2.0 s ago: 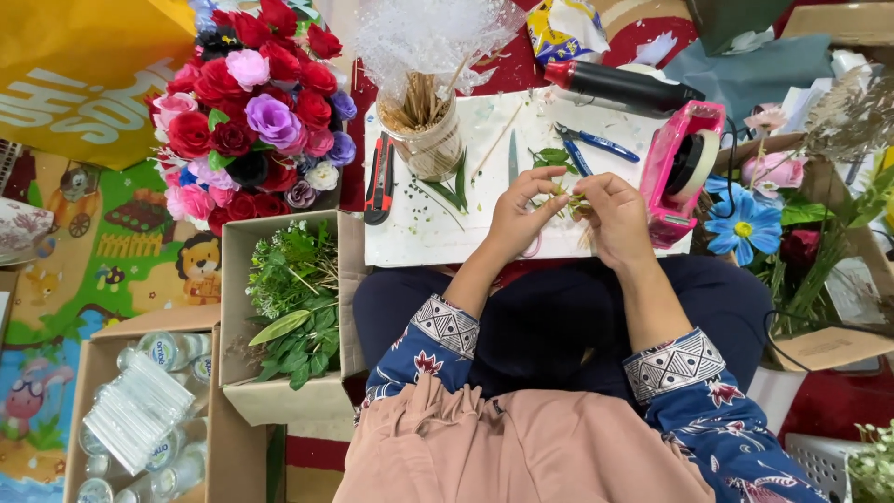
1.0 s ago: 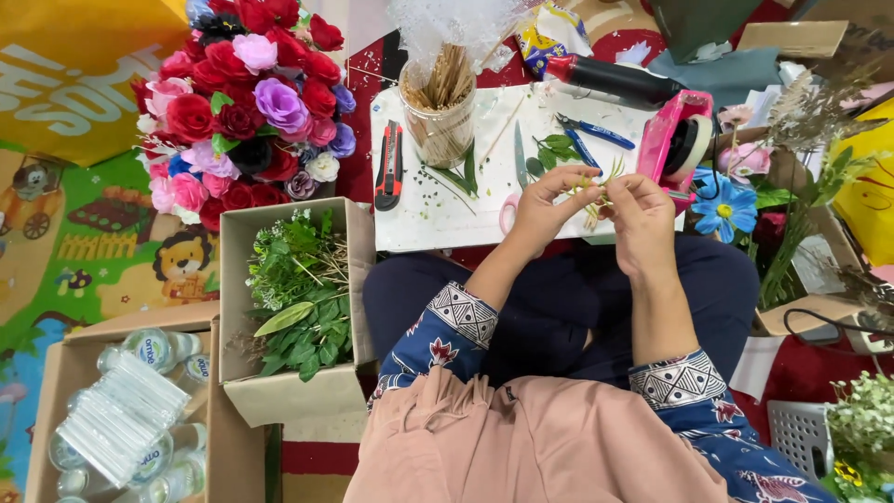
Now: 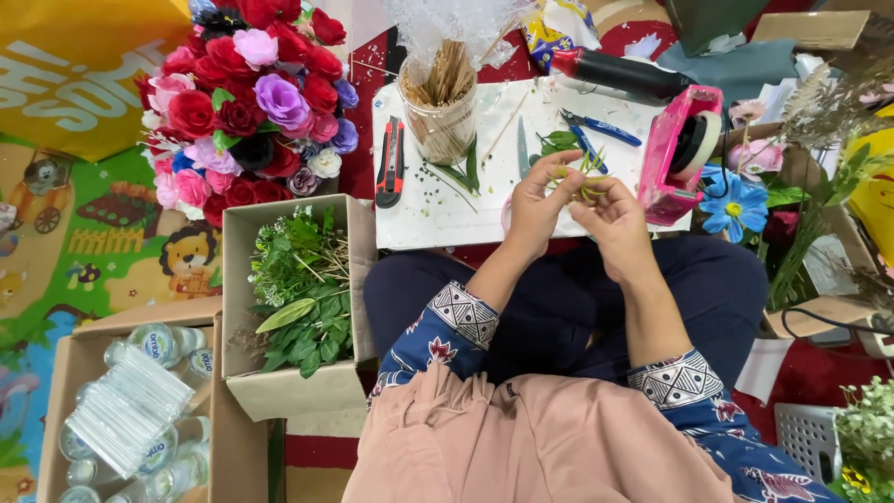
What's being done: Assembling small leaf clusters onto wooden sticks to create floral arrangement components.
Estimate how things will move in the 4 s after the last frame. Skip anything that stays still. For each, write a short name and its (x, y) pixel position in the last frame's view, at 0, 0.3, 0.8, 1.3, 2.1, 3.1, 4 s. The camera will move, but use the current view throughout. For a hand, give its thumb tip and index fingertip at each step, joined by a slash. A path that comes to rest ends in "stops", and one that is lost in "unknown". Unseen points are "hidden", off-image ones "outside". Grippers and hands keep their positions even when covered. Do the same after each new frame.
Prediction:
small green leaf sprig: (580, 177) (565, 159) (604, 174) (538, 141) (497, 128) (514, 141) (529, 149)
short thin wooden stick: hidden hidden hidden hidden hidden (597, 193) (574, 179)
left hand: (581, 175)/(581, 176) (563, 164)/(564, 168) (601, 183)/(604, 174) (546, 149)/(547, 144) (511, 142)/(505, 128) (536, 156)/(528, 138) (547, 160)/(548, 153)
right hand: (573, 207)/(583, 184) (563, 211)/(567, 188) (589, 201)/(588, 195) (614, 182)/(618, 165) (588, 216)/(593, 209) (583, 207)/(602, 209) (578, 187)/(577, 179)

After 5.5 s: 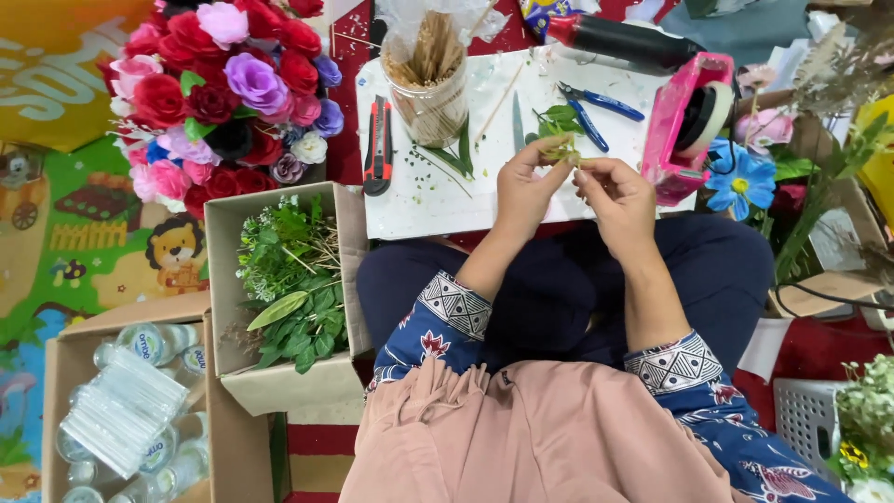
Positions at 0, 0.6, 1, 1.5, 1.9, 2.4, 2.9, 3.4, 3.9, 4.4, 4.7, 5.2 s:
small green leaf sprig: (563, 151) (586, 159) (604, 155) (584, 144) (584, 139) (584, 130) (575, 140) (584, 146) (608, 161) (634, 177) (630, 185) (624, 193)
short thin wooden stick: (578, 170) (584, 189) (582, 185) (579, 180) (584, 171) (583, 164) (582, 166) hidden hidden hidden (611, 186) (603, 190)
left hand: (578, 158)/(568, 134) (588, 171)/(580, 137) (599, 171)/(597, 153) (579, 154)/(581, 144) (585, 153)/(584, 149) (582, 155)/(585, 150) (579, 151)/(585, 151) (587, 160)/(589, 159) (590, 176)/(597, 172) (613, 190)/(618, 186) (605, 186)/(610, 184) (601, 190)/(608, 184)
right hand: (579, 172)/(580, 163) (583, 174)/(585, 168) (593, 169)/(593, 168) (595, 167)/(599, 152) (586, 171)/(589, 157) (584, 173)/(588, 161) (585, 170)/(584, 160) (588, 172)/(588, 166) (593, 170)/(605, 151) (633, 163)/(632, 169) (637, 170)/(639, 170) (639, 181)/(645, 178)

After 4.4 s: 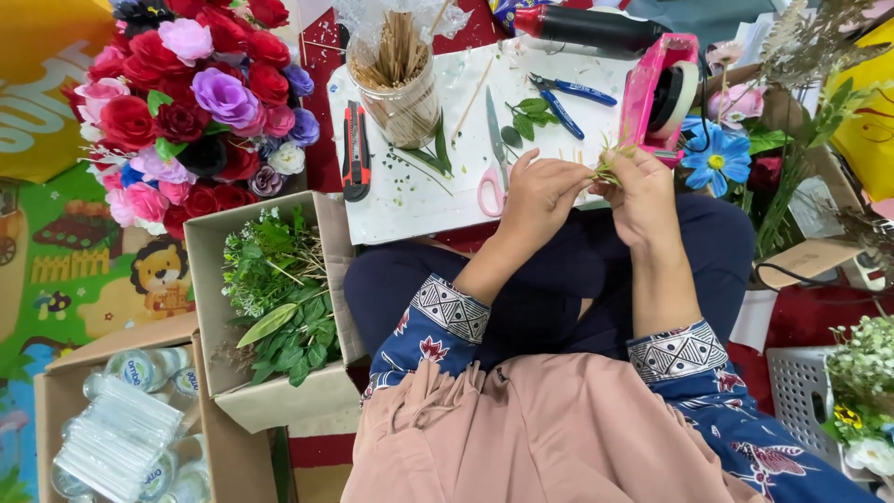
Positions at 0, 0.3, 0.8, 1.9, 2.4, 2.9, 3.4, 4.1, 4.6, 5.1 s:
small green leaf sprig: (609, 166) (606, 175) (601, 183) (614, 183) (604, 193) (592, 176) (558, 135) (556, 127) (560, 145) (558, 139)
left hand: (590, 181)/(594, 177) (581, 178)/(587, 176) (578, 182)/(584, 176) (586, 185)/(590, 180) (585, 183)/(589, 179) (579, 176)/(585, 172) (563, 161)/(562, 155) (560, 155)/(561, 151) (562, 164)/(559, 154) (566, 164)/(564, 154)
right hand: (607, 153)/(608, 159) (612, 159)/(614, 159) (614, 170)/(620, 167) (621, 176)/(626, 153) (610, 181)/(617, 157) (635, 157)/(638, 124) (567, 173)/(566, 164) stops

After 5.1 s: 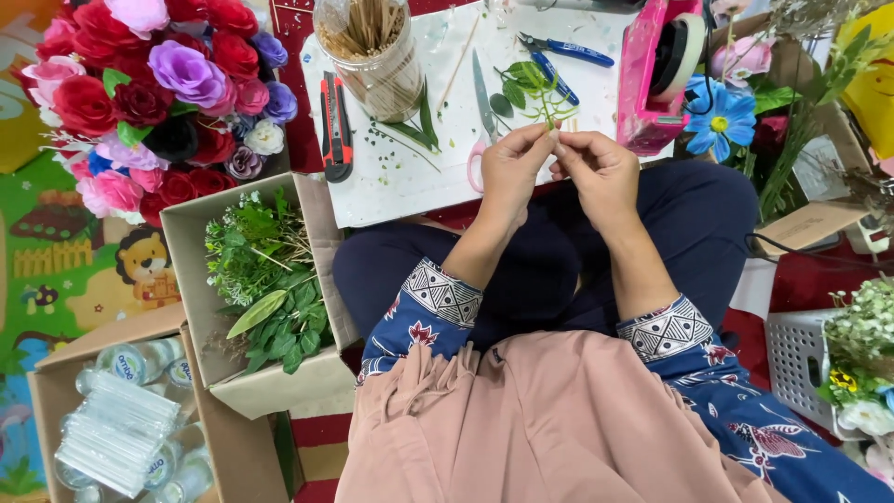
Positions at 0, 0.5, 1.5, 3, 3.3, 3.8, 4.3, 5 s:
small green leaf sprig: (548, 105) (547, 106) (614, 126) (656, 132) (623, 147) (605, 132) (614, 143) (604, 115)
short thin wooden stick: hidden hidden hidden hidden hidden hidden (575, 192) (586, 150)
left hand: (556, 132)/(554, 121) (555, 133)/(552, 119) (621, 139)/(627, 123) (635, 141)/(645, 134) (594, 156)/(608, 147) (589, 160)/(590, 152) (597, 167)/(599, 162) (592, 147)/(590, 140)
right hand: (559, 144)/(558, 134) (554, 146)/(553, 138) (610, 156)/(608, 144) (649, 157)/(668, 123) (600, 167)/(615, 140) (597, 144)/(593, 140) (605, 145)/(594, 152) (648, 142)/(646, 126)

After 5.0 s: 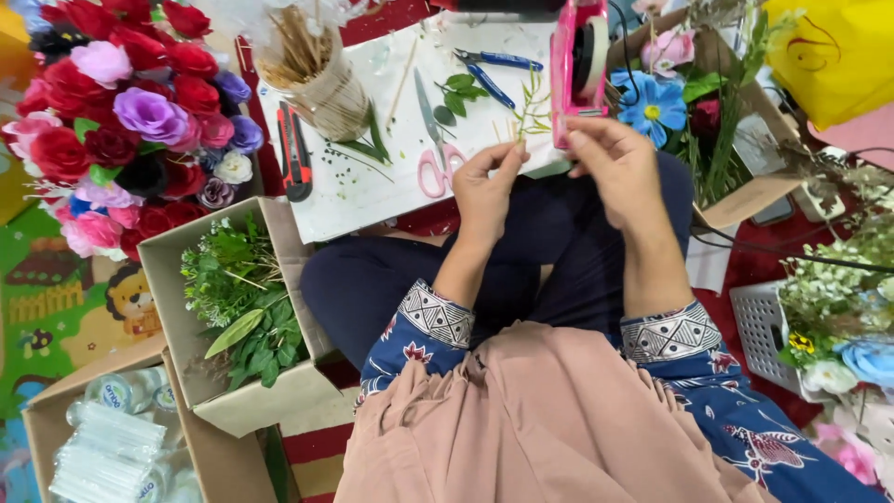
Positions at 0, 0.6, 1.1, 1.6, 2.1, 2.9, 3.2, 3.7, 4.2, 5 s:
small green leaf sprig: (529, 115) (576, 72) (578, 69) (578, 67) (574, 69) (577, 66) (582, 67) (568, 65) (471, 80) (495, 86)
short thin wooden stick: (518, 148) hidden hidden hidden hidden hidden hidden hidden (473, 145) (485, 120)
left hand: (523, 145)/(521, 138) (574, 104)/(576, 99) (573, 107)/(576, 102) (570, 106)/(574, 100) (572, 104)/(576, 100) (577, 102)/(578, 97) (579, 104)/(579, 97) (564, 96)/(566, 91) (475, 114)/(477, 108) (485, 127)/(489, 118)
right hand: (570, 134)/(568, 120) (604, 81)/(602, 100) (592, 78)/(597, 96) (595, 75)/(594, 75) (605, 83)/(605, 86) (597, 110)/(594, 120) (598, 109)/(600, 117) (597, 118)/(602, 119) (540, 163)/(544, 155) (492, 116)/(493, 114)

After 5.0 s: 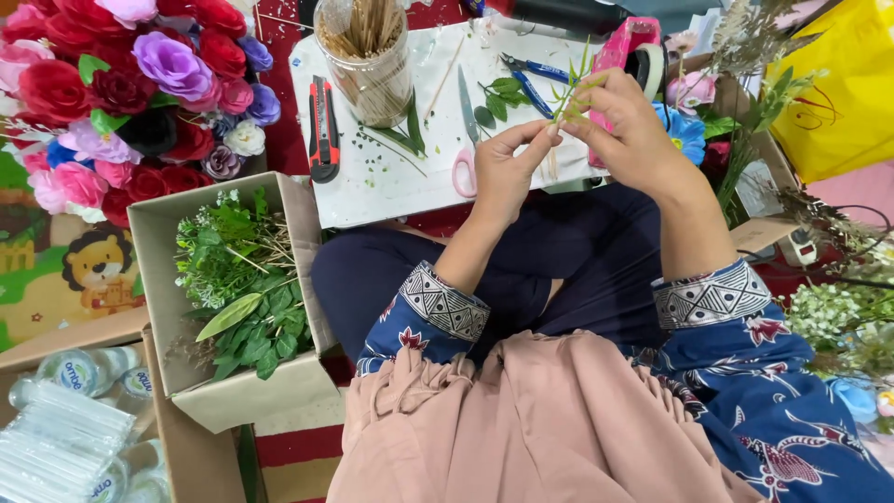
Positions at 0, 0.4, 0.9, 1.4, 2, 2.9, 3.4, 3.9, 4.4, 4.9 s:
small green leaf sprig: (573, 92) (578, 103) (581, 111) (597, 120) (588, 121) (555, 112) (534, 99) (569, 114) stops
short thin wooden stick: (555, 124) (552, 127) (557, 128) hidden hidden hidden hidden hidden hidden (566, 140)
left hand: (553, 131)/(557, 124) (552, 134)/(556, 127) (551, 135)/(557, 127) (564, 147)/(571, 143) (557, 140)/(567, 134) (543, 135)/(541, 129) (539, 130)/(542, 127) (558, 135)/(562, 129) (559, 138)/(565, 131) (566, 146)/(572, 134)
right hand: (565, 122)/(564, 120) (561, 123)/(564, 121) (559, 123)/(565, 118) (570, 134)/(559, 133) (576, 117)/(559, 122) (546, 135)/(554, 118) (552, 130)/(552, 127) (570, 135)/(572, 130) (576, 140)/(578, 136) (578, 147)/(578, 141)

